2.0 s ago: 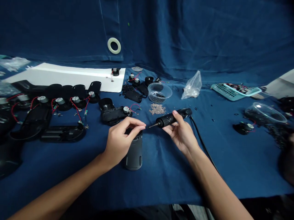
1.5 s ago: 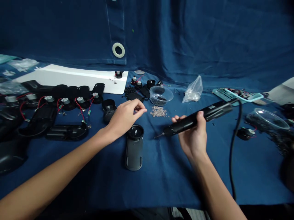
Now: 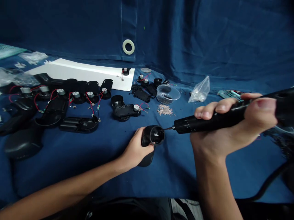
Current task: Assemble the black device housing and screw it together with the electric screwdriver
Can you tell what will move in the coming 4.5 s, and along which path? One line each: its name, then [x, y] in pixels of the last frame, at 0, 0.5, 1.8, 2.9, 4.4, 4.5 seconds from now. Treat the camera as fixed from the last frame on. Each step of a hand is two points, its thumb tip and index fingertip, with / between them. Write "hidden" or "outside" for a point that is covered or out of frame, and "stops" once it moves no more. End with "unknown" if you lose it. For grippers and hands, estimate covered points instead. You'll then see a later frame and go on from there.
black electric screwdriver: [232, 114] [215, 118] [200, 97] [202, 99] [240, 104] [253, 102]
black device housing: [149, 144] [150, 143] [146, 150] [146, 149] [147, 141] [148, 142]
left hand: [153, 144]/[153, 133] [157, 144]/[154, 132] [156, 140]/[152, 133] [156, 140]/[152, 134] [153, 138]/[147, 128] [151, 140]/[146, 127]
right hand: [264, 98]/[246, 99] [233, 105]/[220, 103] [183, 112]/[176, 96] [182, 104]/[176, 104] unknown

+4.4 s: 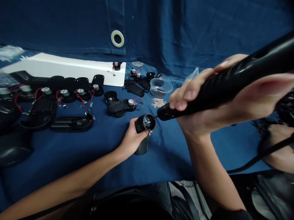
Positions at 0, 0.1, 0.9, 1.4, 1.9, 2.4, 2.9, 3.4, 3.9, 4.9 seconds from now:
black electric screwdriver: [225, 86] [235, 84] [229, 92] [191, 108] [183, 109] [176, 112] [173, 113] stops
left hand: [149, 130]/[143, 121] [147, 132]/[142, 121] [123, 127]/[123, 128] [143, 133]/[146, 135] [144, 135]/[147, 132] [142, 135]/[143, 133] [142, 134]/[143, 134] [141, 132]/[142, 132] [139, 132]/[140, 133] [142, 134]/[141, 136]

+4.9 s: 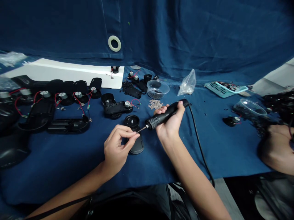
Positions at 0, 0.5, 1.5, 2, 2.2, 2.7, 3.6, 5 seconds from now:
black electric screwdriver: [167, 114] [166, 114] [166, 114] [191, 93] [189, 96] [200, 99] [193, 101] [187, 103]
left hand: [136, 135]/[134, 137] [135, 134]/[134, 135] [144, 140]/[134, 128] [130, 119]/[130, 122] [129, 121]/[132, 123] [131, 120]/[136, 117] [130, 117]/[137, 117] [132, 119]/[137, 120]
right hand: [182, 100]/[171, 107] [181, 101]/[170, 107] [180, 101]/[169, 108] [211, 82]/[190, 87] [201, 87]/[185, 91] [215, 92]/[193, 93] [199, 95]/[184, 95] [180, 104]/[172, 101]

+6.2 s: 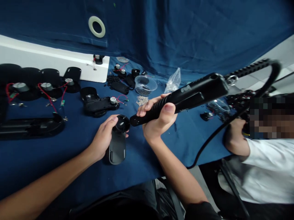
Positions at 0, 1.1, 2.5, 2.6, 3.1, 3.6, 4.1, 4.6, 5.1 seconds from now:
black electric screwdriver: [175, 101] [167, 98] [165, 99] [165, 99] [170, 95] [166, 97] [167, 98] [168, 98] [164, 97]
left hand: [119, 117]/[125, 119] [117, 117]/[124, 117] [117, 123]/[123, 117] stops
right hand: [170, 102]/[162, 97] [159, 98]/[156, 98] [156, 103]/[152, 98] [155, 103]/[151, 98] [162, 99]/[155, 94] [161, 97]/[155, 96] [162, 98]/[156, 97] [163, 98]/[156, 97] [156, 100]/[151, 96]

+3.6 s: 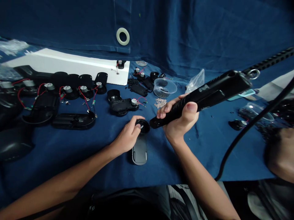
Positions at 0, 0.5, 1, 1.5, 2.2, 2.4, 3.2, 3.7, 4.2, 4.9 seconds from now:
black electric screwdriver: [195, 101] [197, 102] [198, 102] [195, 101] [188, 99] [188, 99] [186, 97] [225, 87] [184, 108] [170, 109]
black device housing: [140, 141] [140, 141] [140, 141] [139, 141] [140, 141] [140, 141] [140, 141] [140, 142] [143, 143] [151, 142]
left hand: [139, 125]/[144, 119] [139, 124]/[144, 119] [139, 124]/[145, 119] [139, 124]/[145, 120] [139, 123]/[144, 119] [139, 123]/[144, 119] [138, 123]/[144, 119] [139, 124]/[145, 120] [144, 138]/[148, 119] [149, 146]/[148, 121]
right hand: [191, 101]/[182, 100] [192, 102]/[182, 101] [193, 101]/[183, 101] [186, 104]/[177, 100] [174, 109]/[166, 100] [173, 111]/[166, 100] [174, 104]/[168, 99] [239, 81]/[209, 83] [190, 96]/[182, 104] [169, 102]/[170, 109]

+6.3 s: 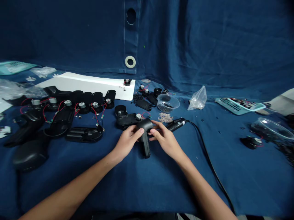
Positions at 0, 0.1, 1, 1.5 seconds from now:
black electric screwdriver: [175, 125] [175, 125] [170, 130] [205, 113]
left hand: [144, 128]/[144, 127] [142, 127]/[139, 127] [156, 114]/[154, 113] [167, 106]/[164, 104]
right hand: [151, 129]/[150, 122] [146, 135]/[147, 125] [167, 121]/[187, 121] [204, 109]/[198, 112]

